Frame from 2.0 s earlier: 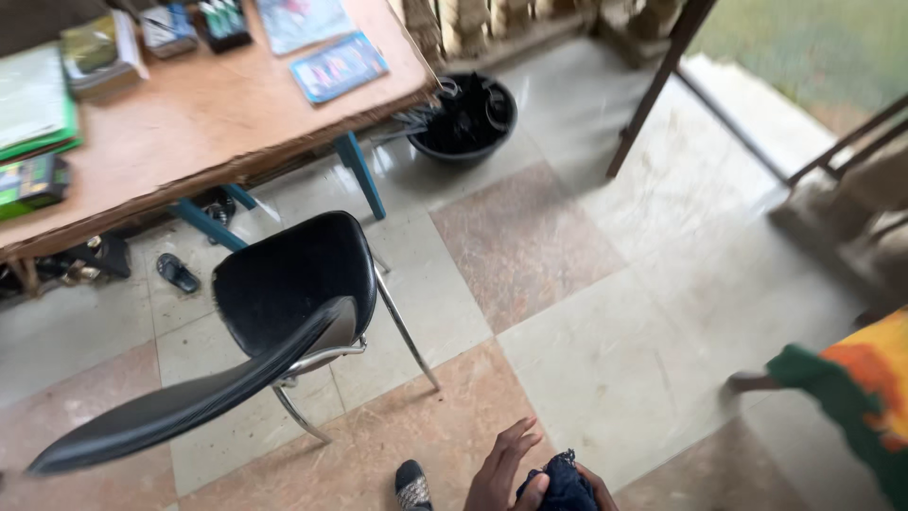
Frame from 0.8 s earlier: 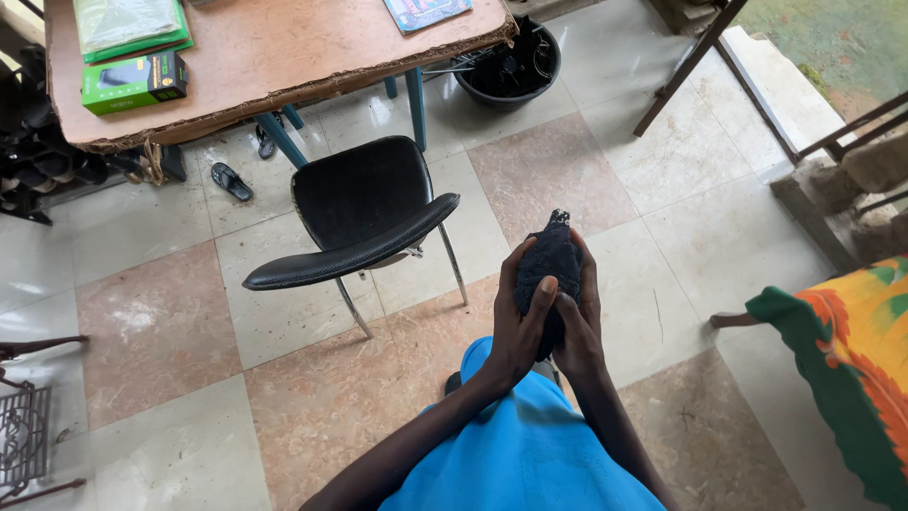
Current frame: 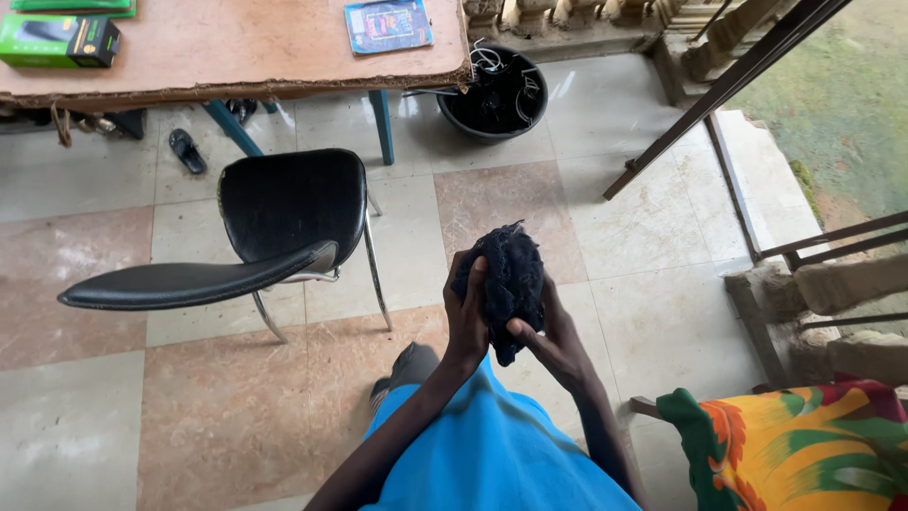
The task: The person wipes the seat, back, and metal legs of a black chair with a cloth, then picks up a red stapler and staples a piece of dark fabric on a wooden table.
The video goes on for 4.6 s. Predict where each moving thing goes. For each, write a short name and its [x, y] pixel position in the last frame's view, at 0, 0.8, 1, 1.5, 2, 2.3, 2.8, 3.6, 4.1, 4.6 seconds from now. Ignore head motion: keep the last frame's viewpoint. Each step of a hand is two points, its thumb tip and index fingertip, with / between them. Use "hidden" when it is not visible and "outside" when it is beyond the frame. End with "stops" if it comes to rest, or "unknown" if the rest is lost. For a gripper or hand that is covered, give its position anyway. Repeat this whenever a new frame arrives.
dark navy cloth: [506, 281] [576, 155] [562, 110] [543, 20] outside outside outside outside outside outside
left hand: [480, 260]/[496, 253] [569, 163]/[559, 131] [573, 105]/[543, 66] outside/[523, 2] outside outside outside outside outside outside
right hand: [512, 326]/[529, 272] [585, 165]/[573, 157] [567, 129]/[556, 130] [557, 11]/[558, 6] outside outside outside outside outside outside

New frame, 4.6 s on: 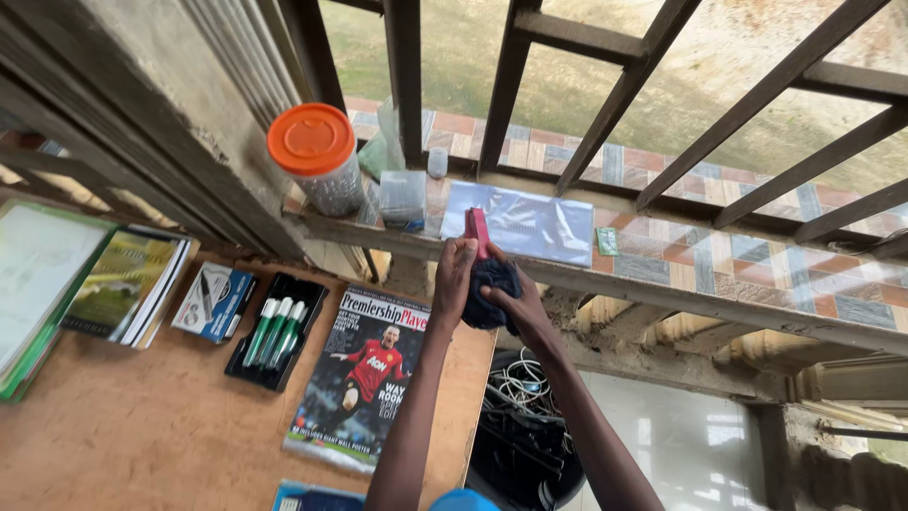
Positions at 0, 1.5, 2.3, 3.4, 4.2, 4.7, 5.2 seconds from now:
dark navy cloth: [492, 291] outside outside outside outside outside outside
red stapler: [477, 234] outside outside outside outside outside outside
left hand: [474, 245]/[475, 246] outside outside outside outside outside outside
right hand: [485, 290]/[490, 246] outside outside outside outside outside outside

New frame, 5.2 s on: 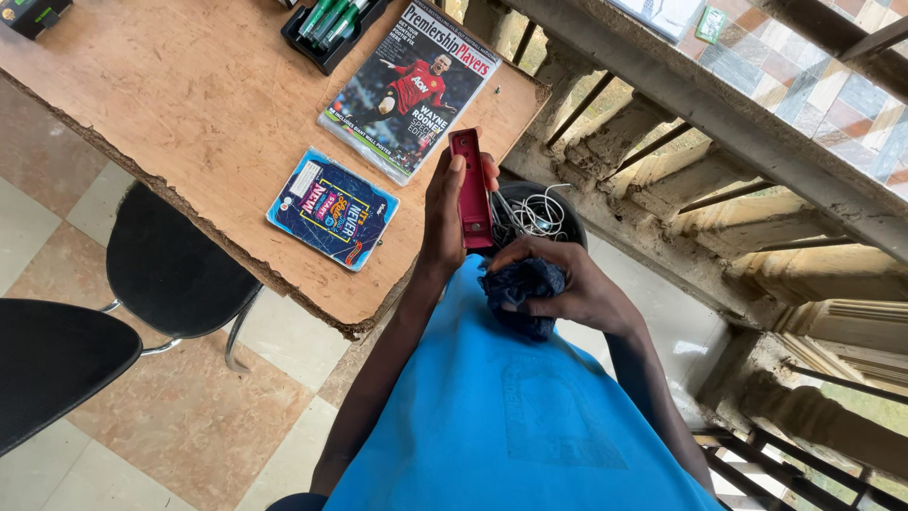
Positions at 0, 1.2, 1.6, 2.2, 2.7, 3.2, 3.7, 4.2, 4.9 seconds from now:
dark navy cloth: [522, 292] [518, 284] [567, 240] [529, 184] [532, 267] [526, 272] [585, 213] [570, 213] [549, 144]
red stapler: [471, 189] [475, 197] [484, 194] [482, 216] [459, 203] [484, 198] [509, 184] [489, 183] [487, 216]
left hand: [459, 157]/[481, 145] [455, 161]/[485, 142] [471, 164]/[491, 141] [483, 191]/[496, 178] [434, 169]/[473, 168] [452, 170]/[460, 155] [486, 193]/[520, 206] [476, 183]/[501, 163] [477, 203]/[505, 187]
right hand: [517, 311]/[498, 267] [520, 306]/[501, 261] [547, 254]/[562, 206] [514, 196]/[515, 158] [509, 270]/[521, 212] [513, 236]/[514, 219] [601, 180]/[591, 155] [560, 210]/[592, 158] [546, 121]/[564, 88]

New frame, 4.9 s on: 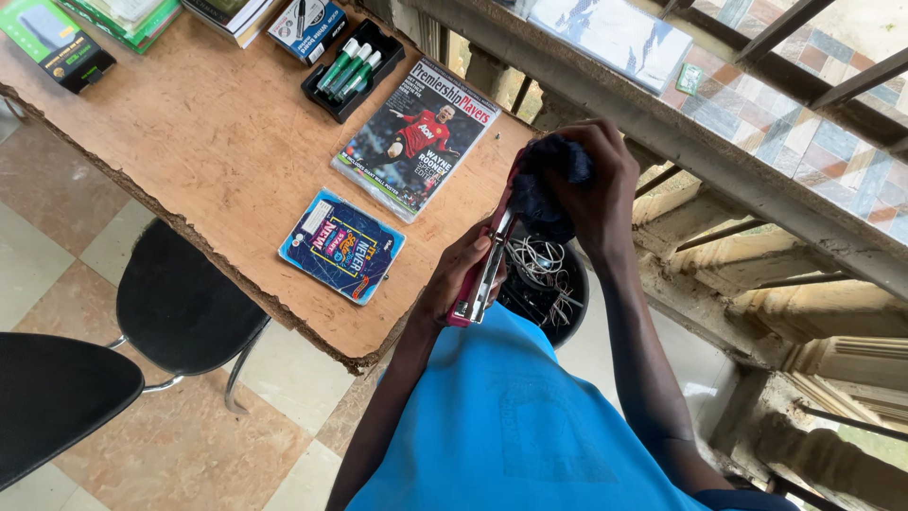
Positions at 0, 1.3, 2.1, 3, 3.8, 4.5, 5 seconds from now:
dark navy cloth: [548, 185] [607, 240] [551, 263] [531, 312] [522, 315] stops
red stapler: [492, 248] [488, 228] [505, 248] [490, 211] [499, 202] [488, 200] [484, 202]
left hand: [483, 237]/[508, 223] [472, 228]/[501, 216] [492, 245]/[512, 235] [472, 193]/[491, 201] [474, 183]/[497, 190] [458, 190]/[505, 191] [454, 191]/[515, 200]
right hand: [545, 164]/[560, 136] [604, 228]/[614, 207] [543, 241]/[565, 190] [499, 310]/[523, 267] [508, 288]/[526, 264] [492, 310]/[518, 264] [488, 320]/[510, 277]

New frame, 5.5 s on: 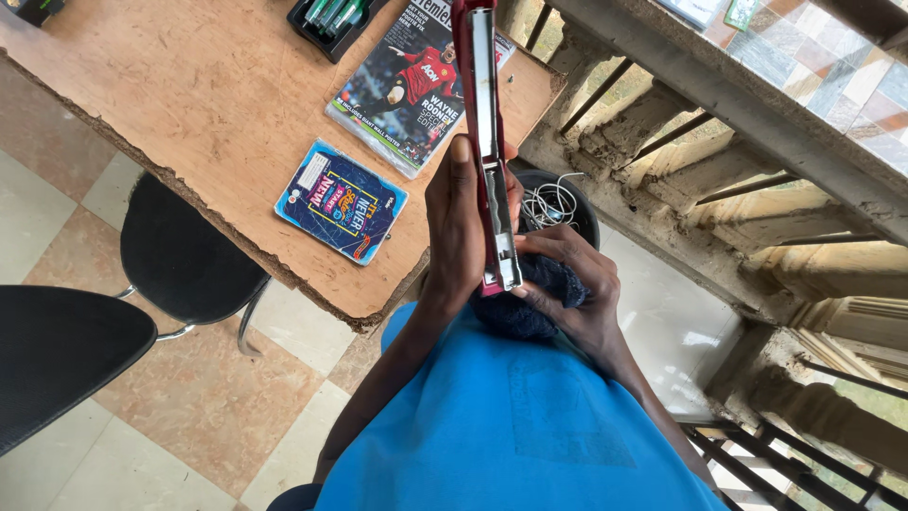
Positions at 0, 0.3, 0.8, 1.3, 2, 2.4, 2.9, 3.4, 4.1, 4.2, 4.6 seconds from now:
dark navy cloth: [535, 294] [535, 297] [533, 299] [536, 299] [534, 292] [535, 295] [540, 290] [548, 295] [534, 306] [531, 313] [522, 323]
red stapler: [487, 159] [495, 155] [507, 153] [509, 161] [500, 161] [491, 165] [496, 162] [504, 166] [491, 159] [494, 160] [529, 170]
left hand: [456, 142]/[510, 155] [464, 146]/[502, 177] [479, 152]/[504, 166] [476, 157]/[506, 174] [472, 152]/[495, 165] [472, 158]/[500, 166] [475, 155]/[514, 161] [485, 159]/[521, 170] [464, 159]/[519, 156] [466, 165]/[518, 158] [515, 205]/[522, 176]
right hand: [508, 291]/[519, 243] [515, 290]/[518, 247] [515, 290]/[515, 253] [517, 293]/[519, 256] [515, 306]/[525, 247] [498, 305]/[524, 251] [496, 292]/[528, 258] [508, 289]/[540, 260] [506, 315]/[528, 266] [512, 317]/[520, 276] [512, 304]/[509, 283]

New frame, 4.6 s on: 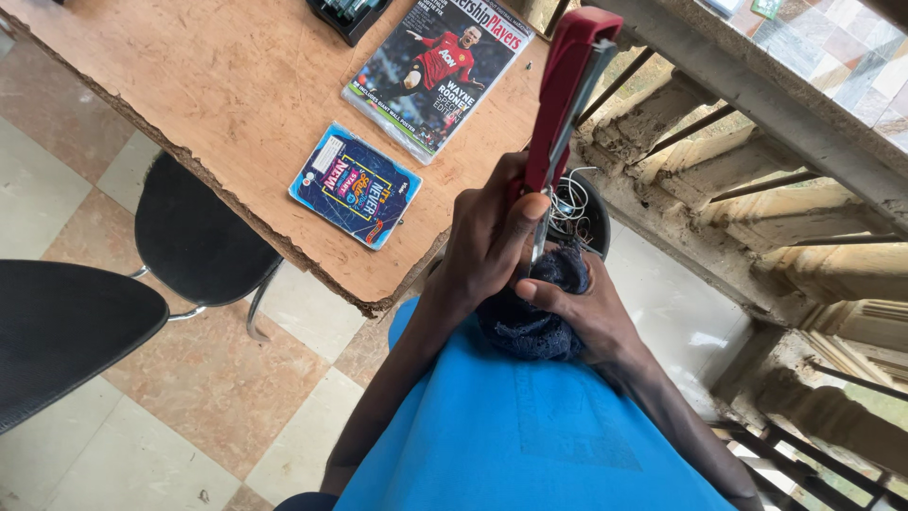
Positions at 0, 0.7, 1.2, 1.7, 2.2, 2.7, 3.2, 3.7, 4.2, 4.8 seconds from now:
dark navy cloth: [535, 312] [547, 317] [580, 291] [672, 250] [589, 193] [570, 215] [604, 197] [635, 189] [588, 204] [585, 194]
red stapler: [548, 156] [503, 162] [529, 151] [503, 143] [513, 161] [531, 158] [555, 143] [552, 155] [545, 134] [536, 130]
left hand: [533, 190]/[540, 162] [487, 162]/[521, 168] [522, 152]/[533, 172] [496, 144]/[510, 171] [503, 148]/[529, 175] [517, 161]/[533, 194] [543, 171]/[552, 182] [526, 174]/[540, 178] [531, 163]/[536, 155] [533, 166]/[525, 148]
right hand: [525, 293]/[522, 272] [596, 296]/[555, 262] [678, 236]/[601, 218] [786, 216]/[741, 213] [601, 192]/[632, 183] [544, 202]/[551, 177] [610, 174]/[620, 151] [626, 188]/[621, 153] [567, 202]/[572, 169] [583, 164]/[594, 147]

